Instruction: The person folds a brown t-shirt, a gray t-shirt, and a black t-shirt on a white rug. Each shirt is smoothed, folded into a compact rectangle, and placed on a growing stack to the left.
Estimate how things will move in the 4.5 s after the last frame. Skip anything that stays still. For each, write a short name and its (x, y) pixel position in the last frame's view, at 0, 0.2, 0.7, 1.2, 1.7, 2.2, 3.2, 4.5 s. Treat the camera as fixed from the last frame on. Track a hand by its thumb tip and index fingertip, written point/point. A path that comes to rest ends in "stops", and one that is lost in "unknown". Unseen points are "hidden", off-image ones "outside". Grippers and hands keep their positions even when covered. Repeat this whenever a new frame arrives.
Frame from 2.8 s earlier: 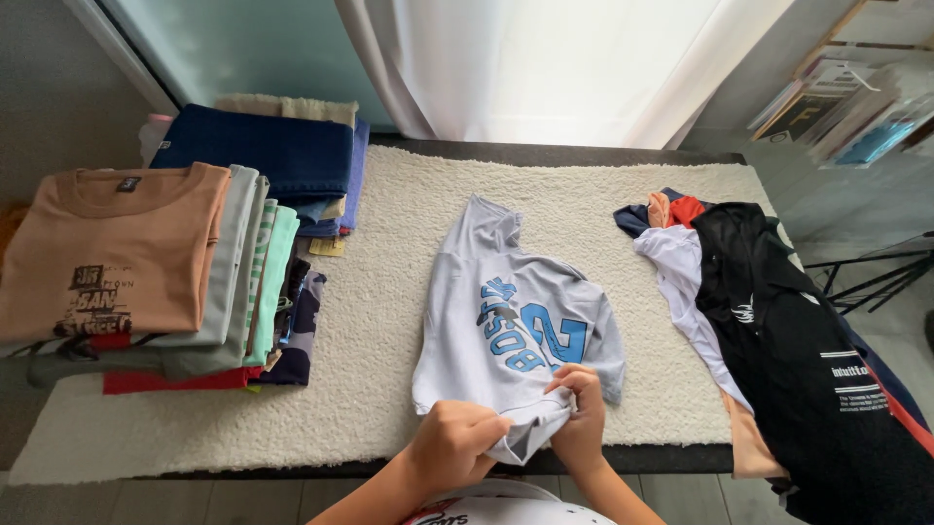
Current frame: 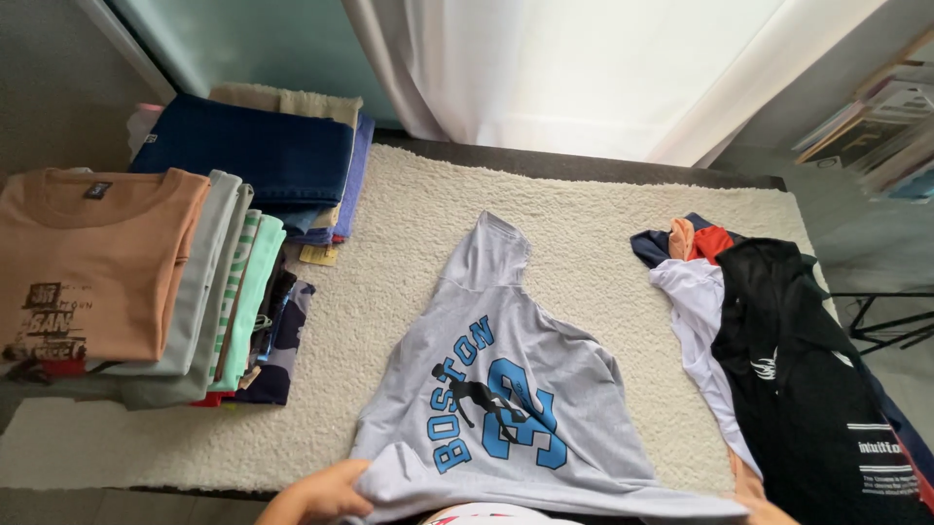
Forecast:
gray Boston 32 t-shirt: (504, 401) (515, 383) (615, 99) (541, 306) (521, 336) (514, 340) stops
left hand: (366, 512)/(385, 492) (365, 386)/(370, 384) (263, 172)/(260, 185) (341, 412)/(356, 398) (331, 479)/(344, 467) (336, 497)/(353, 490) (343, 489)/(334, 483) (333, 382)/(332, 389)
right hand: (721, 496)/(708, 496) (695, 367)/(691, 373) outside (746, 418)/(712, 384) (717, 469)/(684, 441) (704, 494)/(677, 455) (714, 466)/(714, 474) (706, 473)/(712, 477)

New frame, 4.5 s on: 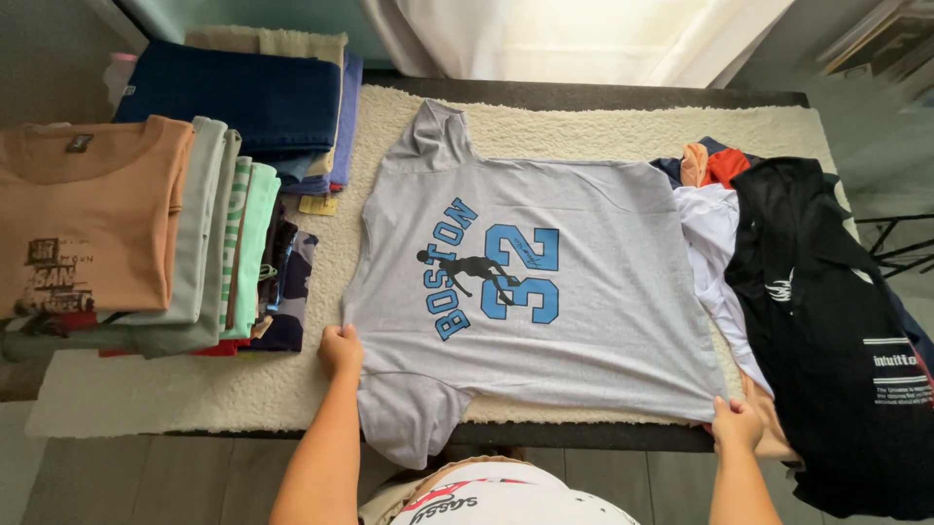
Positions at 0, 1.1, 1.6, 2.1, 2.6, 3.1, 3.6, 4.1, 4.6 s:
left hand: (346, 325)/(345, 332) (376, 418)/(374, 422) (381, 426)/(380, 420) (375, 434)/(377, 432) (369, 442)/(353, 448) (386, 419)/(368, 426) (468, 422)/(441, 417) (441, 433)/(442, 422) (438, 443)/(445, 434)
right hand: (716, 393)/(723, 397) (634, 380)/(630, 380) (461, 398)/(456, 406) (418, 430)/(418, 413) (437, 457)/(452, 463) (598, 436)/(597, 450) (709, 395)/(727, 400) (711, 388)/(711, 400) (716, 394)/(715, 405)

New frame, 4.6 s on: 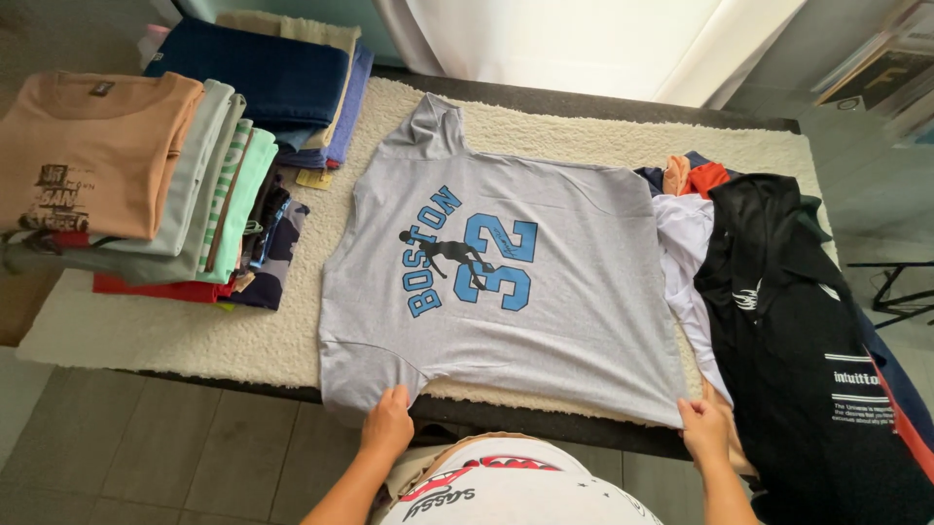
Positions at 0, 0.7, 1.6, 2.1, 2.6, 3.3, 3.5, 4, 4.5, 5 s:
gray Boston 32 t-shirt: (496, 273) (496, 272) (498, 273) (496, 267) (513, 254) (506, 252) stops
left hand: (397, 413)/(406, 406) (348, 385)/(338, 372) (353, 403)/(352, 406) (314, 338)/(317, 345) (351, 222)/(357, 230) (340, 287)/(324, 278) (340, 278)/(332, 272) (344, 281)/(342, 285) (348, 272)/(345, 280) (332, 276)/(330, 286)
right hand: (680, 399)/(678, 410) (650, 407)/(665, 392) (665, 416)/(656, 397) (693, 389)/(682, 376) (681, 307)/(684, 304) (672, 333)/(673, 345) (669, 333)/(672, 343) (677, 337)/(688, 335) (665, 340)/(665, 353) (684, 339)/(686, 352)

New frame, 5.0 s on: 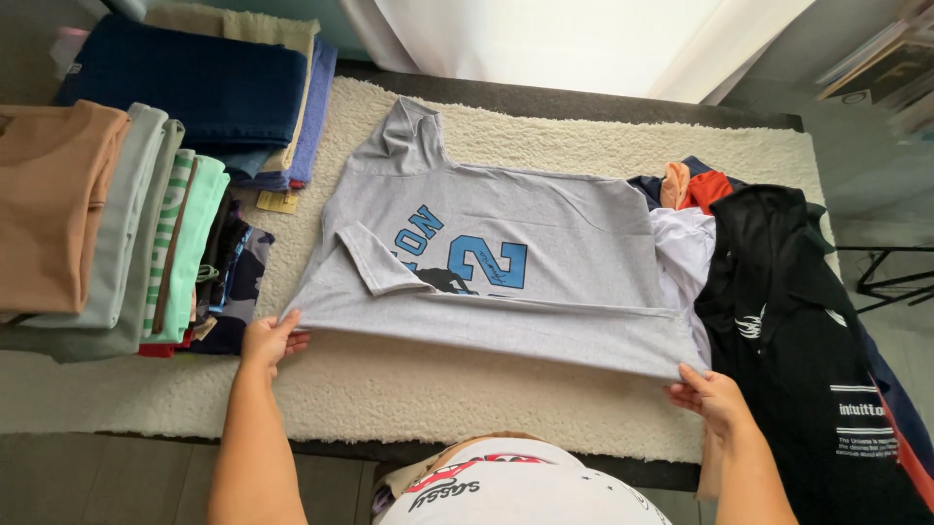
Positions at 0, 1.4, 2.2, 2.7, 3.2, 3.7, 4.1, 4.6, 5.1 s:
gray Boston 32 t-shirt: (490, 268) (486, 306) (488, 310) (488, 305) (479, 309) stops
left hand: (300, 311)/(298, 320) (369, 362)/(362, 347) (424, 349)/(421, 326) (342, 314)/(333, 310) (311, 346)/(301, 336) (315, 343)/(302, 344) (311, 341)/(298, 341) (327, 424)/(341, 377) (320, 419)/(323, 366)
right hand: (680, 365)/(681, 378) (666, 380)/(680, 382) (669, 364)/(682, 368) (617, 379)/(618, 375) (480, 383)/(475, 377) (423, 380)/(424, 347) (423, 384)/(427, 346) (421, 385)/(426, 347) (381, 365)/(383, 357)

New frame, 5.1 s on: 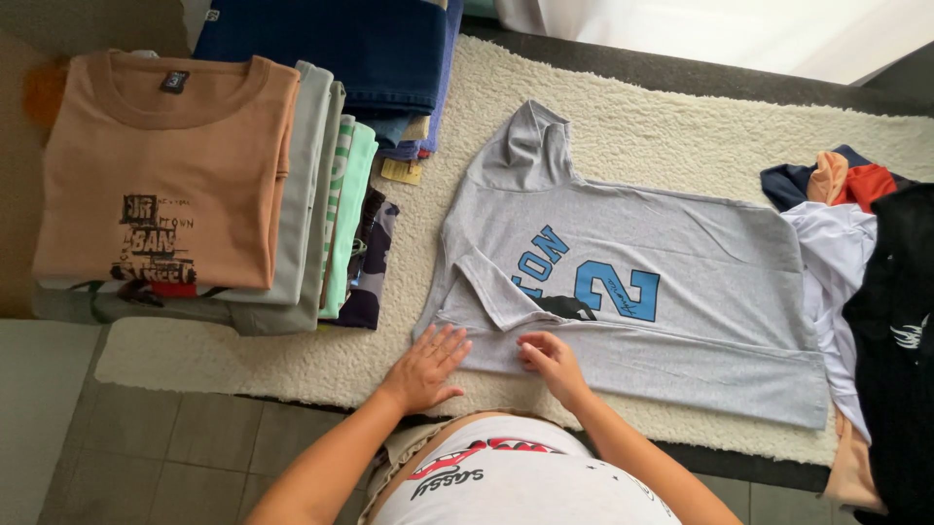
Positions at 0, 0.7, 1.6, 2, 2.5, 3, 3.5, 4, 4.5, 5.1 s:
left hand: (467, 396)/(471, 344) (455, 312)/(454, 318) (471, 332)/(468, 327) (476, 330)/(478, 316) (463, 340)/(457, 296) (465, 341)/(461, 294) (464, 342)/(452, 289) (496, 337)/(503, 310) (500, 352)/(488, 300) (500, 387)/(496, 336)
right hand: (523, 346)/(520, 337) (537, 336)/(529, 337) (540, 354)/(532, 342) (534, 351)/(533, 329) (547, 359)/(537, 316) (540, 342)/(540, 310) (543, 346)/(552, 304) (524, 347)/(515, 320) (517, 358)/(513, 319) (555, 393)/(564, 345)

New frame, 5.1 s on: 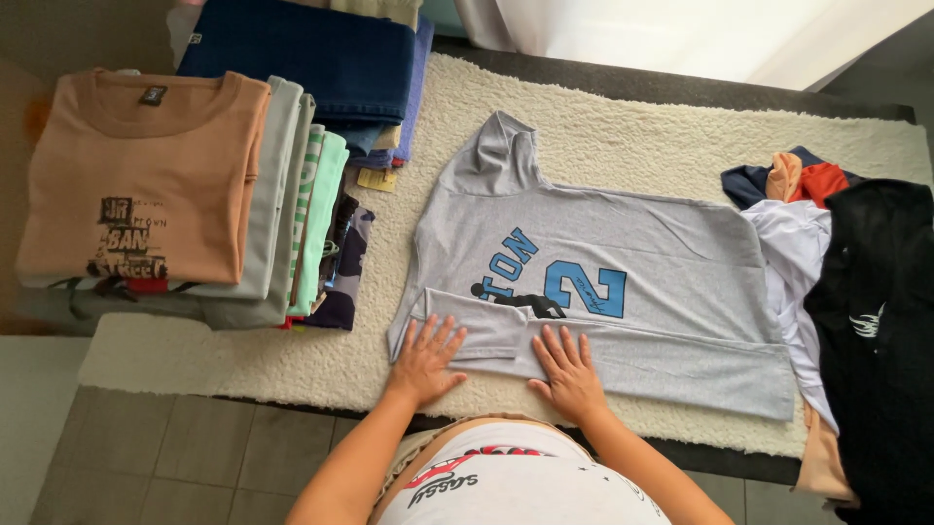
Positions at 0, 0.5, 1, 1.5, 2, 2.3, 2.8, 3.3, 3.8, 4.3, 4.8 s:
left hand: (471, 379)/(466, 329) (462, 375)/(438, 331) (484, 369)/(449, 329) (553, 398)/(538, 350) (573, 426)/(585, 377) (575, 422)/(589, 375) (484, 255)/(485, 238) (440, 227)/(419, 208) (426, 210)/(414, 209) (463, 180)/(455, 164) (483, 124)/(481, 108)
right hand: (525, 384)/(532, 338) (589, 393)/(605, 353) (697, 411)/(728, 381) (730, 404)/(765, 378) (675, 380)/(698, 340) (725, 373)/(756, 340) (750, 286)/(768, 274) (746, 219)/(715, 241) (744, 226)/(752, 220) (758, 221)/(761, 213) (749, 204)/(758, 198)

